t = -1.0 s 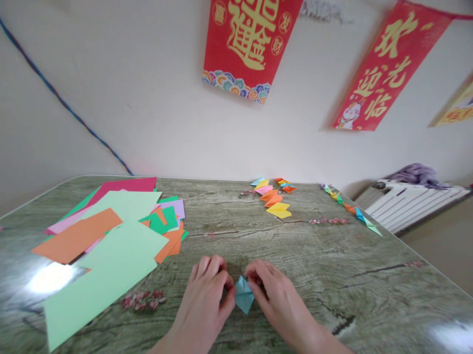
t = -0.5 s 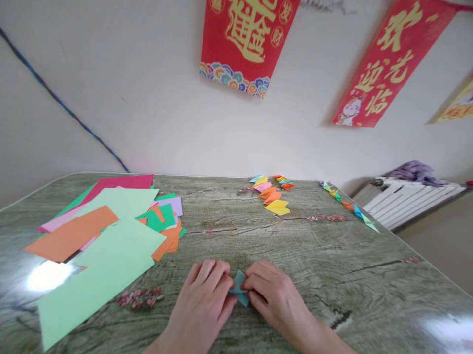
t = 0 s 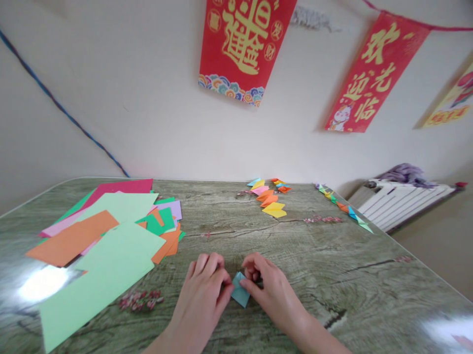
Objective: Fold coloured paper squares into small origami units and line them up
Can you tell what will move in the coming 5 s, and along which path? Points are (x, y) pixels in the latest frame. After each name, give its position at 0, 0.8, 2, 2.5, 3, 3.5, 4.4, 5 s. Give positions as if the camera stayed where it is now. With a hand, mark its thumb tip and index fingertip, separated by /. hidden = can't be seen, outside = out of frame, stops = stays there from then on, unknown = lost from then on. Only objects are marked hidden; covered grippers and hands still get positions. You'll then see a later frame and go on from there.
left hand: (227, 283)/(227, 290) (223, 286)/(236, 283) (227, 290)/(236, 293) (223, 304)/(239, 301) (230, 290)/(229, 297) (227, 288)/(228, 298) (226, 286)/(231, 290) (232, 291)/(235, 290)
right hand: (247, 282)/(244, 271) (256, 280)/(243, 279) (242, 290)/(242, 295) (246, 302)/(241, 302) (248, 289)/(244, 285) (249, 286)/(242, 286) (250, 290)/(238, 286) (245, 295)/(240, 288)

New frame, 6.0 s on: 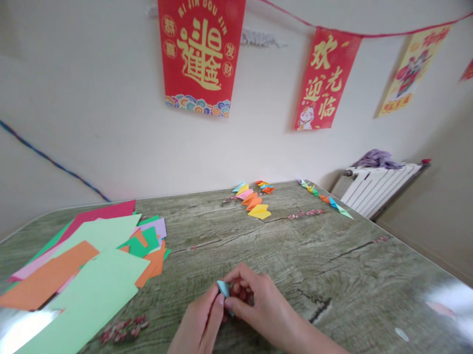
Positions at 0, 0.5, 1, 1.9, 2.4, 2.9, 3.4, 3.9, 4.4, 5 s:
light blue origami paper: (223, 289) (228, 292) (230, 295) (219, 278) (230, 282) (226, 284) (224, 290) (231, 293) (232, 300) (237, 304)
left hand: (227, 301)/(236, 297) (229, 295)/(240, 286) (226, 300)/(232, 273) (220, 285)/(227, 270) (230, 292)/(233, 288) (227, 291)/(232, 304) (226, 299)/(229, 310) (231, 294)/(230, 303) (235, 303)/(231, 317) (238, 305)/(230, 324)
right hand: (229, 304)/(224, 292) (236, 294)/(225, 291) (239, 296)/(222, 294) (236, 292)/(219, 271) (235, 284)/(233, 281) (231, 295)/(230, 284) (229, 297)/(229, 301) (233, 288)/(237, 296) (235, 288)/(241, 305) (234, 292)/(243, 304)

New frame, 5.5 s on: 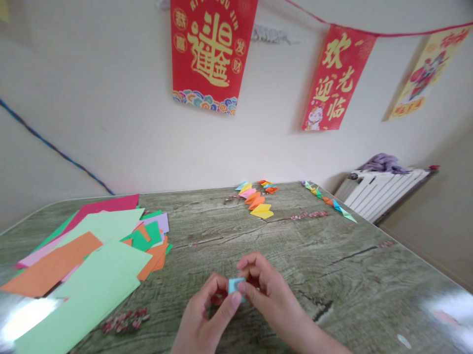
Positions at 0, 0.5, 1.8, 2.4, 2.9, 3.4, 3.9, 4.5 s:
light blue origami paper: (236, 288) (229, 287) (232, 294) (232, 287) (232, 281) (217, 279) (218, 293) (222, 286)
left hand: (235, 288)/(234, 304) (222, 276)/(223, 284) (229, 287)/(220, 287) (233, 289)/(233, 291) (229, 280)/(229, 298) (216, 273)/(222, 279) (219, 278)/(222, 298) (225, 294)/(231, 293)
right hand: (235, 284)/(238, 274) (234, 298)/(230, 294) (235, 287)/(244, 282) (235, 283)/(243, 296) (230, 285)/(236, 286) (229, 291)/(216, 288) (221, 299)/(213, 298) (223, 289)/(232, 295)

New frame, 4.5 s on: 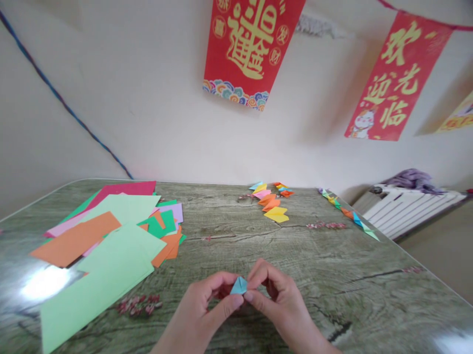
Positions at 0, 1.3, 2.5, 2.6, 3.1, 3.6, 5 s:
left hand: (243, 296)/(247, 296) (238, 293)/(239, 294) (234, 289)/(236, 298) (233, 287)/(234, 298) (230, 284)/(234, 290) (222, 281)/(226, 279) (239, 293)/(242, 291)
right hand: (243, 291)/(250, 298) (240, 290)/(243, 298) (243, 287)/(242, 295) (243, 286)/(243, 293) (244, 285)/(246, 292) (248, 284)/(248, 277) (253, 286)/(243, 290)

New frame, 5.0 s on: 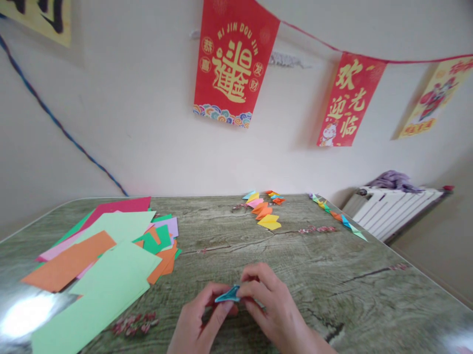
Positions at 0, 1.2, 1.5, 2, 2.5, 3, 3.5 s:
left hand: (232, 301)/(236, 300) (226, 283)/(232, 290) (225, 283)/(232, 290) (227, 287)/(234, 294) (227, 284)/(232, 296) (231, 288)/(234, 301) (231, 286)/(233, 304)
right hand: (246, 294)/(236, 299) (244, 292)/(235, 298) (245, 293)/(232, 293) (243, 294)/(233, 300) (244, 291)/(233, 289) (240, 294)/(232, 288) (246, 292)/(236, 293)

